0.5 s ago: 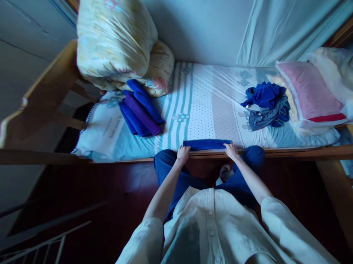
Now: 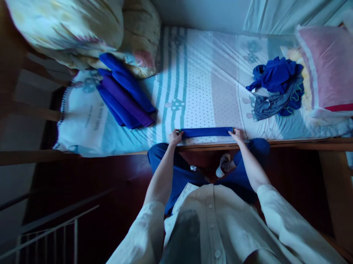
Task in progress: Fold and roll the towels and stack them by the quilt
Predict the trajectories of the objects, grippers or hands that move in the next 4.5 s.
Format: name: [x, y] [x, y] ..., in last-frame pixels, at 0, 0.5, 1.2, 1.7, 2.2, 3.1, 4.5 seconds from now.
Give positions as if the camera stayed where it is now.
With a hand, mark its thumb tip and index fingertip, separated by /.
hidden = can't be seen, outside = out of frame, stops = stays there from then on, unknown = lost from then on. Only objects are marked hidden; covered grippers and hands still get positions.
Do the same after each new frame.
royal blue towel with green trim: [206, 132] [206, 132] [207, 130] [211, 120] [181, 118] [129, 109] [127, 108]
left hand: [182, 132]/[180, 131] [182, 132]/[179, 130] [184, 131]/[181, 128] [196, 119]/[199, 113] [170, 126]/[158, 112] [137, 127]/[131, 125] [168, 155]/[164, 146]
right hand: [228, 131]/[230, 132] [227, 131]/[229, 131] [230, 133]/[233, 129] [200, 126]/[201, 110] [156, 119]/[159, 112] [63, 114]/[75, 102] [236, 139]/[237, 136]

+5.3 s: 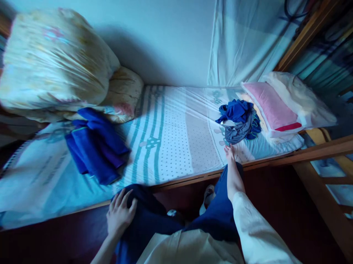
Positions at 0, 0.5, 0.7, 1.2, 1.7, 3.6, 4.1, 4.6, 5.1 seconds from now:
grey-blue towel with white tag: [237, 133] [238, 132] [238, 131] [214, 151] [200, 172] [116, 232] [118, 231] [177, 210] [187, 152]
left hand: [133, 197]/[132, 190] [133, 198]/[133, 189] [133, 197]/[132, 190] [155, 200]/[156, 191] [169, 214]/[177, 209] unknown
right hand: [228, 145]/[229, 142] [230, 142]/[230, 140] [227, 144]/[227, 141] [192, 184]/[188, 181] [185, 207]/[183, 196] [228, 164]/[224, 161] [265, 176]/[260, 174] [274, 177]/[273, 173] [250, 127]/[247, 127]

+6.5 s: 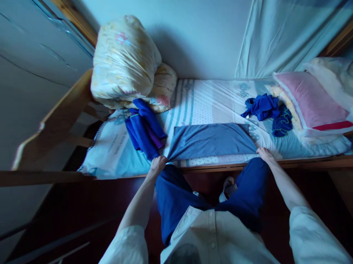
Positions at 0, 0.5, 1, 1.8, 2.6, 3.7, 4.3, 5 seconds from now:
left hand: [165, 160]/[168, 162] [179, 152]/[179, 151] [194, 155]/[192, 146] [195, 154]/[193, 146] [194, 153]/[193, 145] [182, 148]/[186, 143] [175, 125]/[175, 127] [196, 147]/[196, 138]
right hand: [260, 153]/[255, 153] [247, 148]/[245, 148] [196, 143]/[195, 137] [225, 142]/[227, 136] [236, 141]/[239, 137] [206, 149]/[208, 141] stops

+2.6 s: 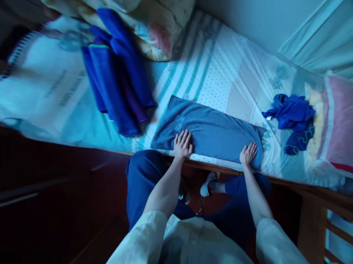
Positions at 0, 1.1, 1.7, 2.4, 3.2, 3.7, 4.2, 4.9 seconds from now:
grey-blue towel with white tag: [211, 133] [217, 136] [216, 134] [213, 135] [207, 134] stops
left hand: [190, 144]/[191, 133] [176, 133]/[184, 126] [174, 93]/[174, 96] [195, 137]/[199, 126] stops
right hand: [245, 146]/[250, 141] [207, 144]/[212, 134] [207, 143]/[212, 134] [207, 143]/[212, 134] [243, 122]/[242, 120] [247, 120]/[246, 120] unknown

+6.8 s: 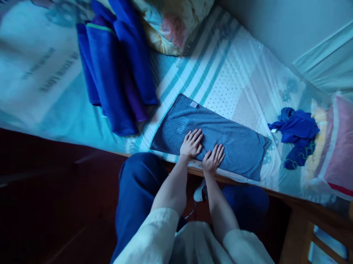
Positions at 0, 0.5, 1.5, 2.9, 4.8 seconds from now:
grey-blue towel with white tag: [212, 138] [224, 146] [223, 146] [222, 146] [230, 199]
left hand: [201, 145]/[204, 135] [163, 134]/[158, 122] [191, 126]/[189, 113] [191, 150]/[193, 139] [261, 163]/[245, 150]
right hand: [210, 153]/[217, 145] [210, 154]/[217, 145] [210, 154]/[217, 146] [214, 160]/[215, 164] unknown

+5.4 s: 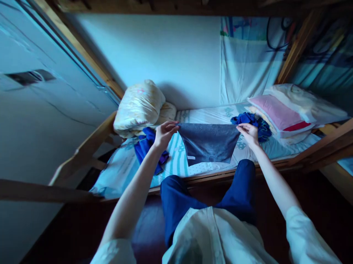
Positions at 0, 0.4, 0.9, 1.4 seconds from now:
grey-blue towel with white tag: [208, 142] [205, 155] [205, 167] [195, 129]
left hand: [180, 127]/[177, 124] [173, 150]/[172, 149] [176, 151]/[176, 152] [173, 136]/[173, 136]
right hand: [236, 127]/[238, 126] [236, 141]/[237, 139] [226, 141]/[227, 140] [218, 128]/[219, 128]

